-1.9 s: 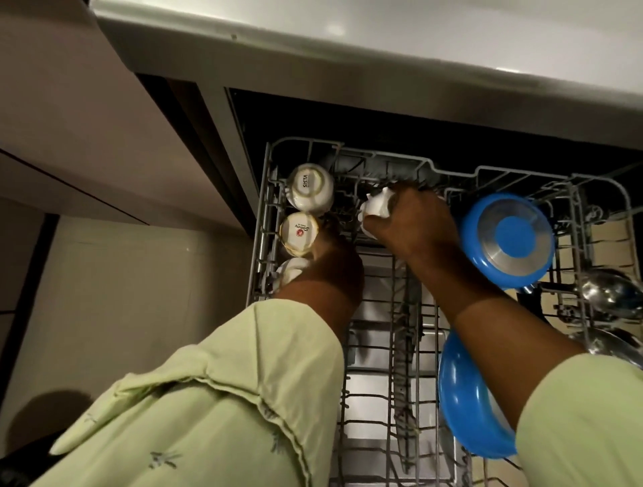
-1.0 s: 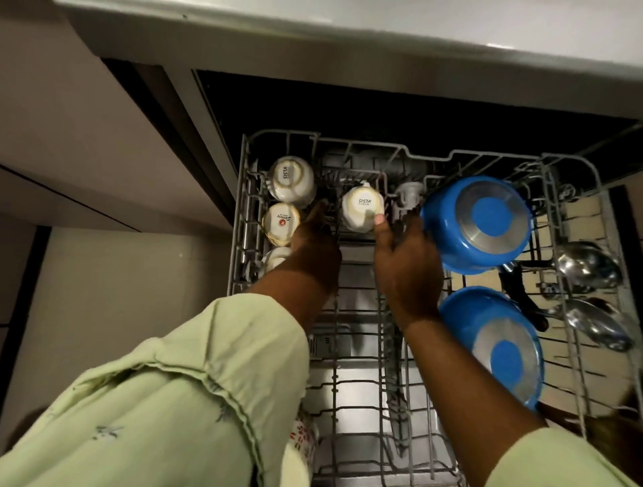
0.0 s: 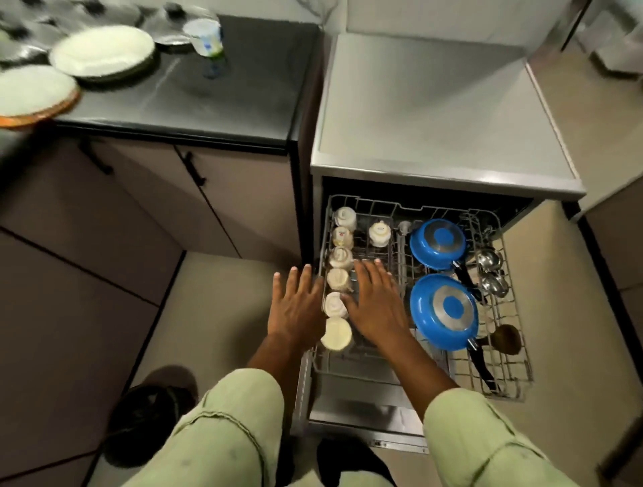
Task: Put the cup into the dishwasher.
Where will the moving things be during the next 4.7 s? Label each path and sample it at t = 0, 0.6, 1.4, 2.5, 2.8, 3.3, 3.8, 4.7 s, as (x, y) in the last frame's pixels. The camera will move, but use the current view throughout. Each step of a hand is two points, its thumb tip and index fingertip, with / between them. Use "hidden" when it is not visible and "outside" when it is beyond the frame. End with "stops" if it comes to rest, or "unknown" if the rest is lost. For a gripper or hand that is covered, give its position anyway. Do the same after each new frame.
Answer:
white cup with dark floral pattern: hidden outside outside outside outside outside outside (57, 153)
left hand: (322, 310)/(320, 269) (54, 293)/(22, 241) outside outside outside outside outside (15, 200)/outside
right hand: (342, 287)/(359, 254) (76, 267)/(100, 205) outside outside outside outside outside (35, 182)/(52, 137)

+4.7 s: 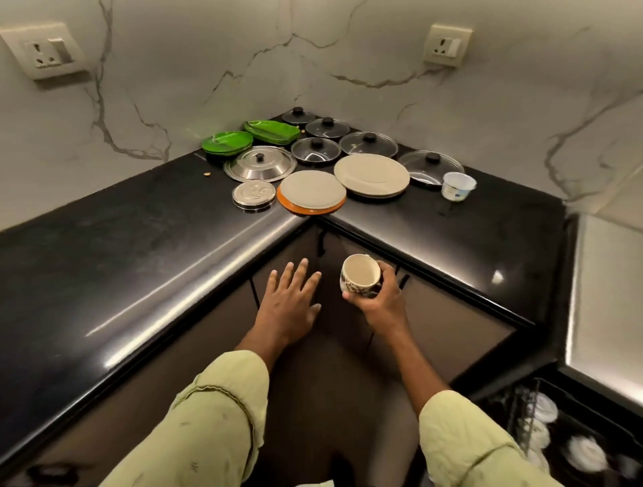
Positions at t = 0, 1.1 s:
white cup with dark floral pattern: (361, 275) outside
left hand: (320, 303)/(318, 267) outside
right hand: (342, 297)/(367, 265) outside

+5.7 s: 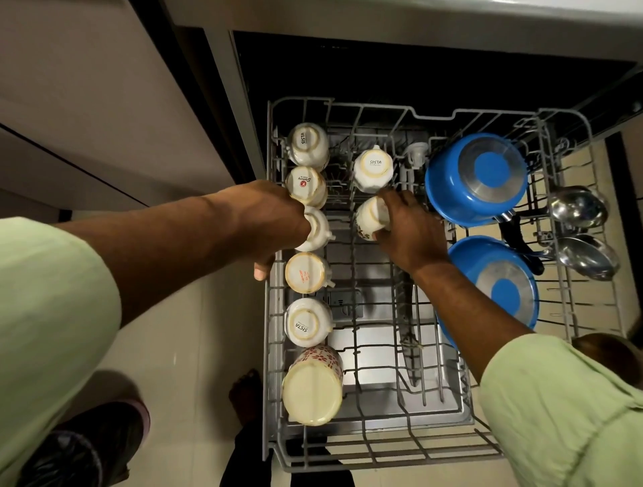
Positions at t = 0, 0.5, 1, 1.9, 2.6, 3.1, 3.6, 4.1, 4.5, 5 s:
right hand: (378, 234)/(381, 193) (377, 225)/(383, 182) (372, 235)/(401, 181) (359, 321)/(412, 259) unknown

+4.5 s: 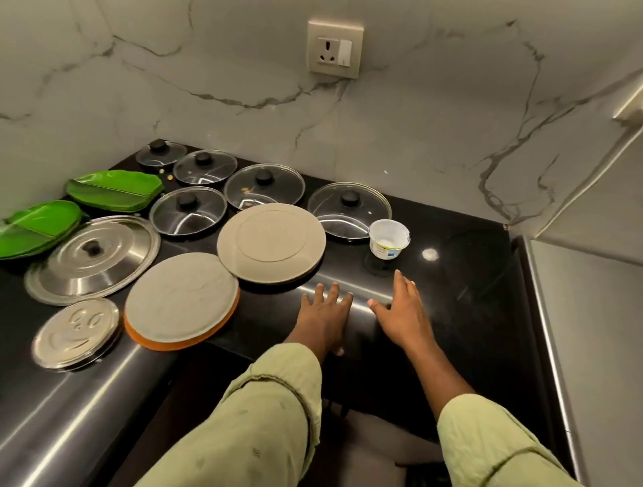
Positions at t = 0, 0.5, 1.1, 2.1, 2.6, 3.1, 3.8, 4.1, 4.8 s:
white plastic cup with blue-green label: (388, 239) (390, 239) (403, 299) outside outside outside outside outside outside
left hand: (339, 351)/(348, 290) (337, 352)/(363, 286) (335, 347)/(363, 285) outside outside outside outside outside outside
right hand: (370, 299)/(400, 269) (372, 248)/(402, 235) (385, 315)/(417, 294) outside outside outside outside outside outside

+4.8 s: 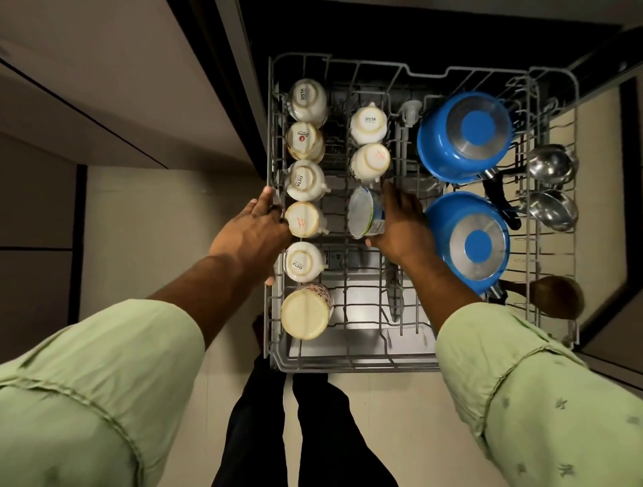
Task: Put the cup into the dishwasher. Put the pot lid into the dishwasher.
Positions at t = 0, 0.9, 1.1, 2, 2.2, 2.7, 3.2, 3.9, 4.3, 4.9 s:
left hand: (273, 274)/(289, 210) (301, 317)/(311, 269) (296, 354)/(293, 290) unknown
right hand: (367, 242)/(391, 183) (345, 321)/(387, 276) (328, 345)/(374, 289) unknown

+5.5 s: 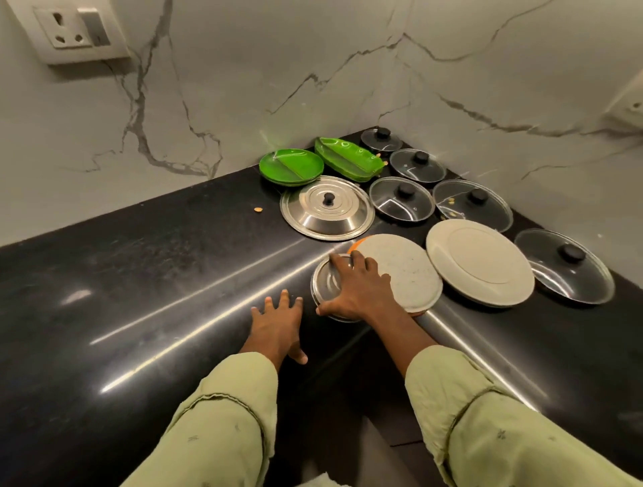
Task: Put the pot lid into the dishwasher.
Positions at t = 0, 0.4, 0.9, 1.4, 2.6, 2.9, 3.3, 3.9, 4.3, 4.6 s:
small round steel lid: (340, 287) (408, 358) outside outside hidden outside outside outside outside outside
left hand: (302, 358)/(297, 294) (356, 381)/(359, 334) outside/(409, 437) outside outside outside outside outside outside outside
right hand: (318, 309)/(334, 251) (380, 381)/(405, 313) outside/(479, 438) outside unknown

